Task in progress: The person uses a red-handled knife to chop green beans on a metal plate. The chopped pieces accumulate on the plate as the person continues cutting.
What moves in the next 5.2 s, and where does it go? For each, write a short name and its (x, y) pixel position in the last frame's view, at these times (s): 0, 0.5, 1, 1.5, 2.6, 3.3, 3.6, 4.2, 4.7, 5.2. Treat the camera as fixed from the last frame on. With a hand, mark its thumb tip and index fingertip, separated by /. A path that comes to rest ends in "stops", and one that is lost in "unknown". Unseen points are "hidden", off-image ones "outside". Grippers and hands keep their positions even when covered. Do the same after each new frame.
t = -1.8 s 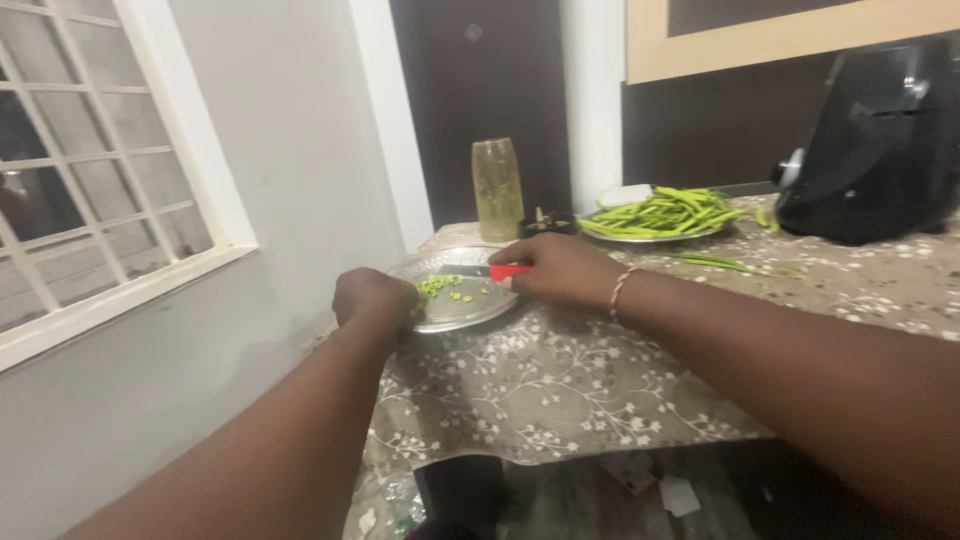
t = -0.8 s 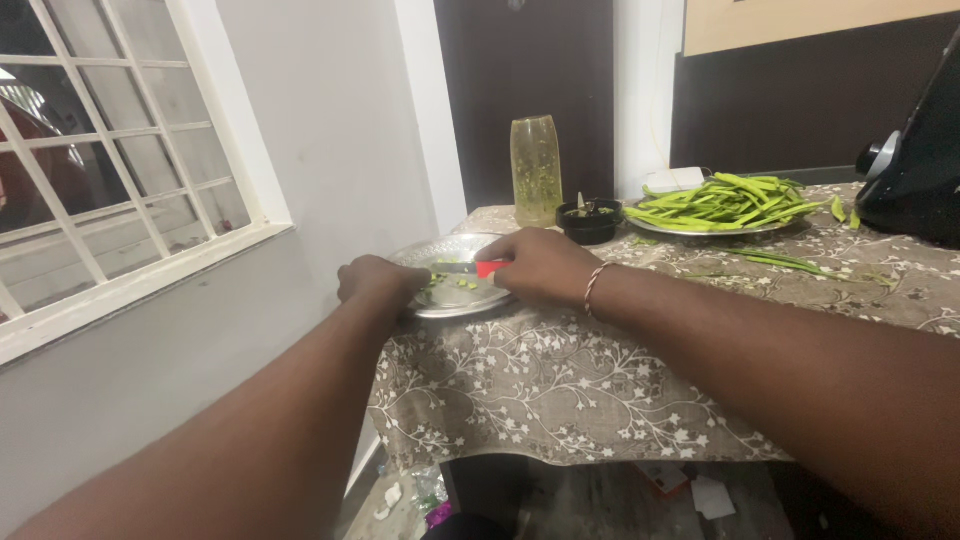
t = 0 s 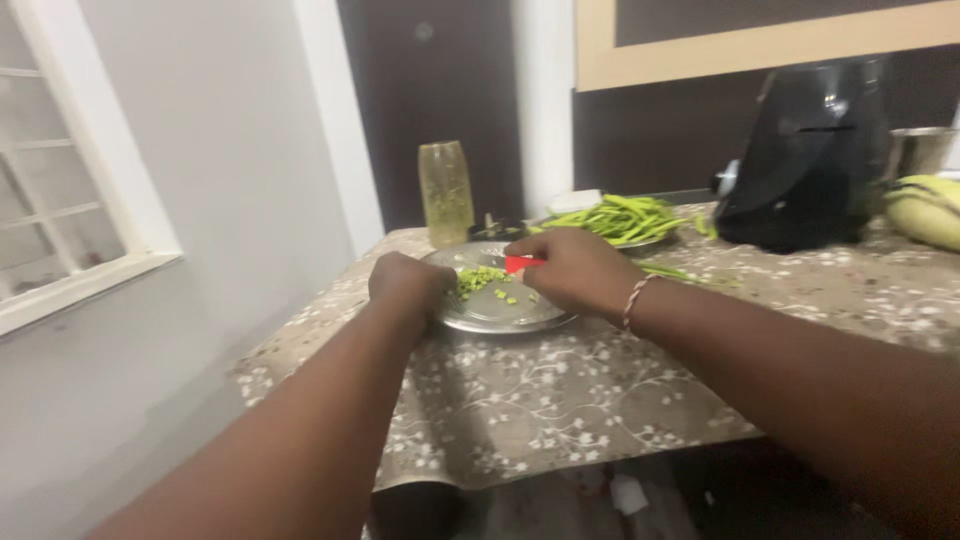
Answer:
red-handled knife: (507, 264) (579, 275) (593, 285) (602, 293) (594, 295) (592, 289) (589, 293) (595, 292) (594, 243) (579, 240)
round metal plate: (495, 289) (551, 288) (579, 301) stops
pile of chopped green bean pieces: (478, 279) (553, 284) (572, 312) stops
left hand: (455, 278)/(428, 288) (509, 268)/(499, 268) (536, 298)/(525, 282) (553, 302)/(539, 295) (550, 297)/(518, 300) (552, 300)/(522, 298) (552, 298)/(521, 298) (550, 297)/(524, 297) (555, 273)/(555, 274) (559, 275)/(560, 282)
right hand: (528, 274)/(512, 252) (608, 286)/(591, 268) (616, 298)/(599, 279) (631, 305)/(608, 295) (614, 299)/(596, 306) (616, 297)/(596, 309) (611, 302)/(593, 308) (621, 301)/(609, 313) (611, 248)/(603, 237) (575, 269)/(575, 272)

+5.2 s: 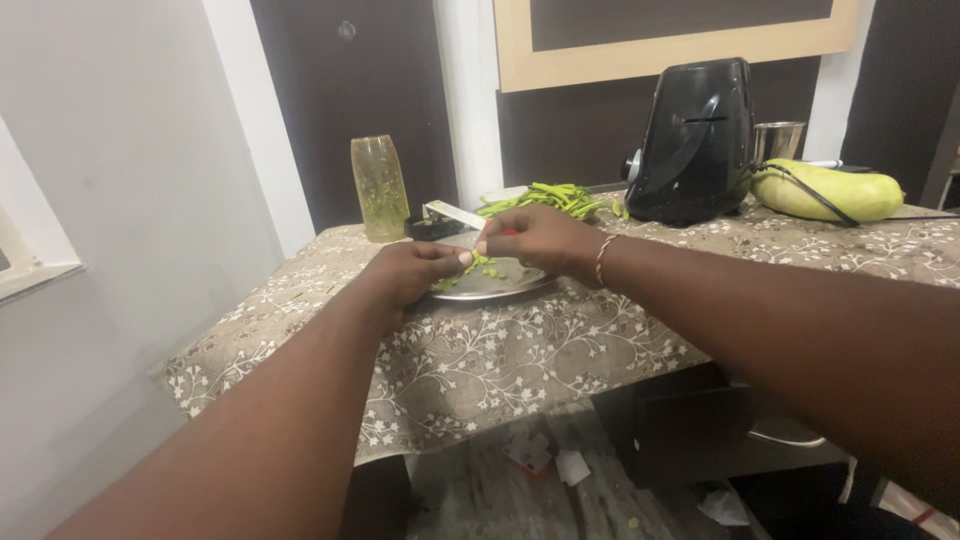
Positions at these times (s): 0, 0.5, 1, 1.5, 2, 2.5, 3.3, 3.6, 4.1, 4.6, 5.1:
red-handled knife: (485, 224) (484, 230) (480, 222) (480, 223) (479, 232) (507, 197) (488, 224) (488, 226) (488, 222) (508, 196) (511, 194)
green bean being cut: (474, 258) (476, 260) (472, 257) (472, 261) (474, 259) (471, 254) (480, 256) (481, 257) (470, 273) (484, 263) (505, 259)
left hand: (469, 258)/(470, 266) (471, 265)/(472, 272) (466, 257)/(465, 269) (464, 258)/(463, 274) (465, 264)/(461, 278) (463, 254)/(463, 260) (471, 255)/(468, 269) (471, 258)/(472, 267) (470, 257)/(467, 277) (466, 246)/(451, 239) (492, 240)/(490, 252)
right hand: (483, 251)/(484, 255) (484, 256)/(493, 259) (478, 252)/(489, 257) (487, 270)/(487, 262) (486, 262)/(489, 260) (509, 230)/(499, 230) (490, 260)/(490, 255) (493, 260)/(499, 261) (492, 256)/(495, 257) (498, 239)/(503, 243) (496, 238)/(504, 246)

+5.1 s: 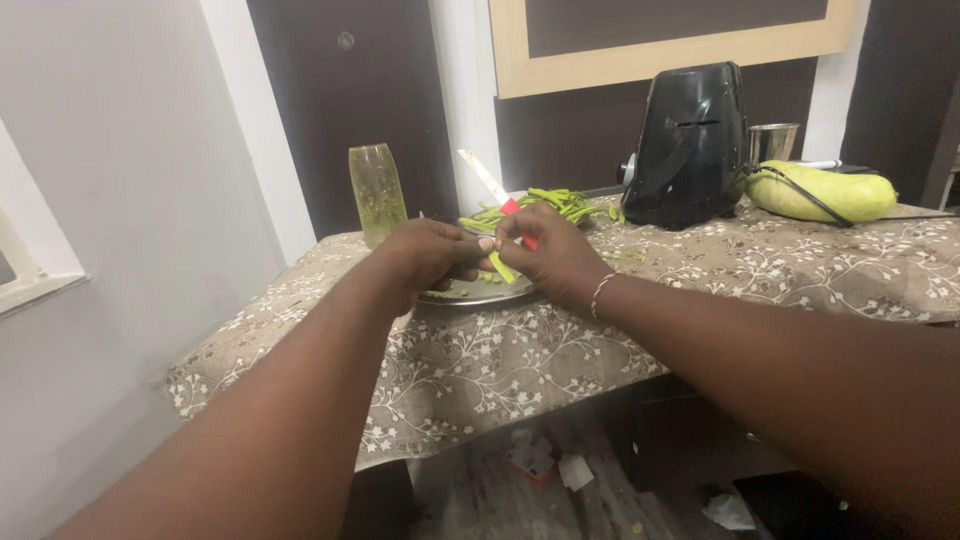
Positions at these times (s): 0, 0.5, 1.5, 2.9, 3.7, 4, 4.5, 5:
red-handled knife: (506, 202) (507, 200) (502, 214) (503, 212) (507, 256) (512, 269) (503, 279) (511, 277)
green bean being cut: (501, 267) (495, 268) (497, 262) (474, 266) (481, 282) stops
left hand: (488, 248)/(486, 260) (486, 252)/(485, 259) (479, 254)/(475, 265) (466, 286)/(462, 272) (477, 290)/(451, 276) (477, 289)/(450, 279) (477, 289)/(443, 278) (477, 287)/(439, 277)
right hand: (492, 246)/(500, 254) (495, 249)/(501, 244) (500, 252)/(510, 256) (506, 238)/(502, 212) (515, 258)/(519, 256) (525, 268)/(522, 270) (520, 282)/(514, 287) (535, 273)/(529, 279)

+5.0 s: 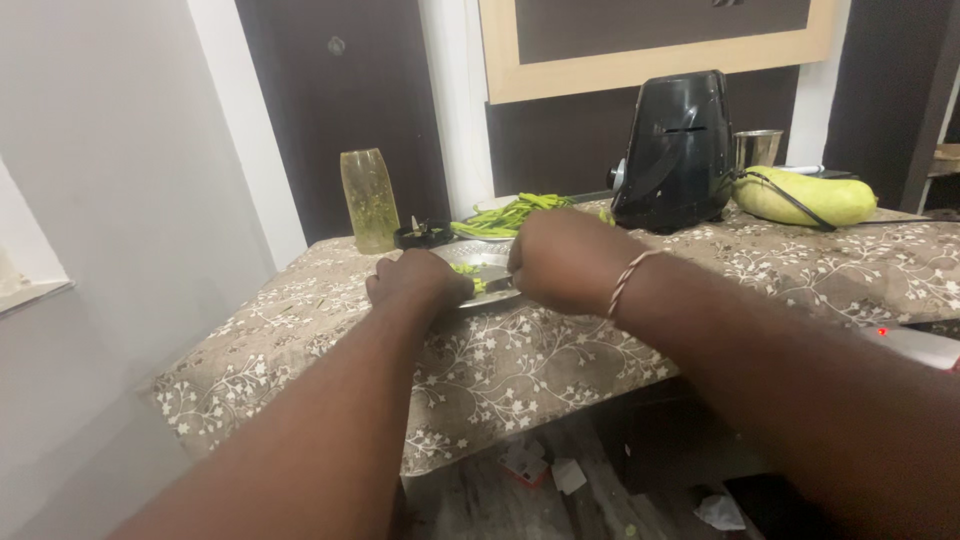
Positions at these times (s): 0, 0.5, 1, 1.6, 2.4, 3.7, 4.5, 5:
red-handled knife: (502, 282) (495, 279) (489, 285) (502, 277) (499, 281) (499, 274) (491, 287) (501, 263)
green bean being cut: (477, 288) (477, 288) (475, 288) (478, 286) (477, 286) (471, 286) (472, 288) (456, 271)
right hand: (526, 278)/(520, 283) (510, 280)/(500, 279) (520, 291)/(508, 296) (516, 281)/(510, 278) (522, 274)/(512, 275) (513, 275)/(508, 273) (517, 284)/(510, 290) (509, 259)/(502, 256)

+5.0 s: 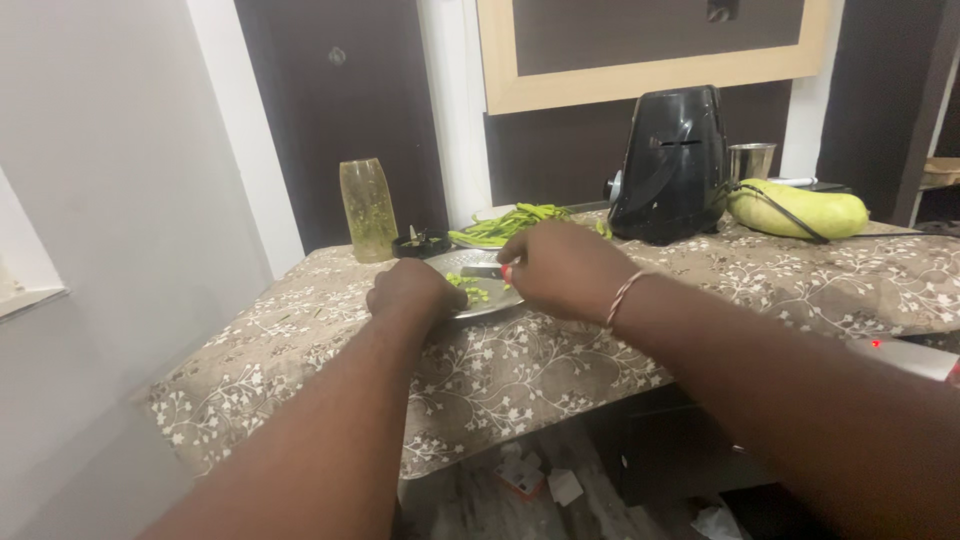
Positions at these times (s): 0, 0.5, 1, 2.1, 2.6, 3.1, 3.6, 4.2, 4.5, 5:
red-handled knife: (499, 273) (498, 271) (515, 247) (527, 232) (550, 252) (545, 257) (551, 253) (544, 251) (530, 243) (501, 259)
green bean being cut: (455, 281) (439, 263) (422, 244) (423, 276) (421, 277) (418, 279) (422, 279) (419, 280) (417, 278) (424, 262)
left hand: (465, 304)/(426, 294) (466, 303)/(429, 294) (417, 251)/(419, 250) (427, 279)/(426, 266) (423, 285)/(425, 268) (422, 282)/(424, 268) (425, 281)/(428, 270) (419, 281)/(428, 271) (419, 276)/(428, 265) (419, 280)/(418, 275)
right hand: (508, 270)/(501, 266) (528, 278)/(513, 270) (534, 251)/(532, 261) (560, 227)/(561, 220) (582, 214)/(579, 224) (585, 232)/(579, 231) (597, 230)/(596, 224) (586, 225)/(582, 215) (574, 233)/(563, 221) (540, 238)/(523, 235)

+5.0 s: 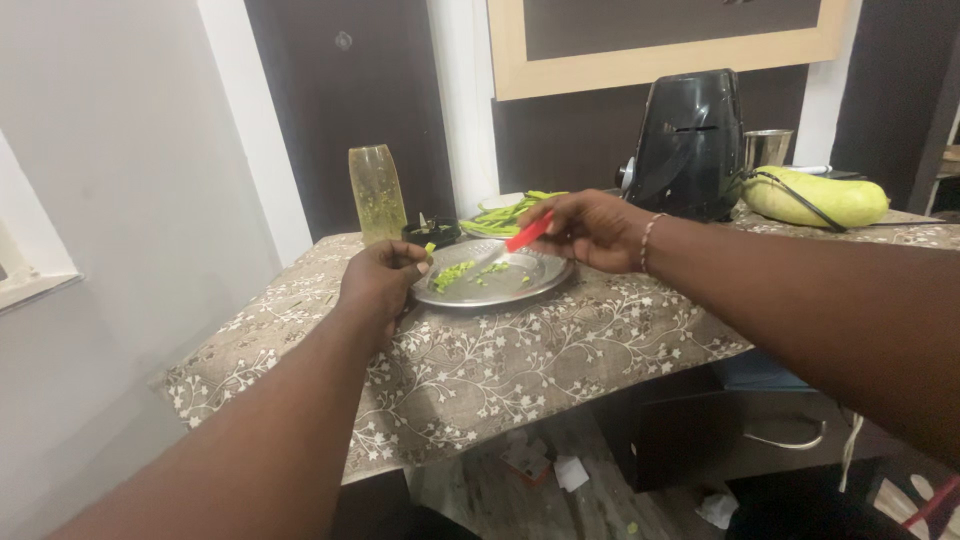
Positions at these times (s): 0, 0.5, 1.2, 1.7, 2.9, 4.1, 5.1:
red-handled knife: (507, 246) (515, 238) (538, 234) (567, 229) (522, 243) (539, 233) (539, 247)
green bean being cut: (429, 249) (429, 248) (429, 248) (447, 259) (449, 260) (452, 263) (465, 287)
left hand: (424, 268)/(424, 263) (428, 264)/(427, 258) (427, 264)/(427, 261) (443, 274)/(441, 266) (444, 275)/(443, 267) (449, 279)/(444, 267) (458, 293)/(446, 280)
right hand: (547, 226)/(529, 222) (555, 225)/(538, 216) (578, 213)/(562, 209) (609, 186)/(614, 187) (559, 219)/(545, 212) (585, 205)/(578, 194) (567, 231)/(581, 219)

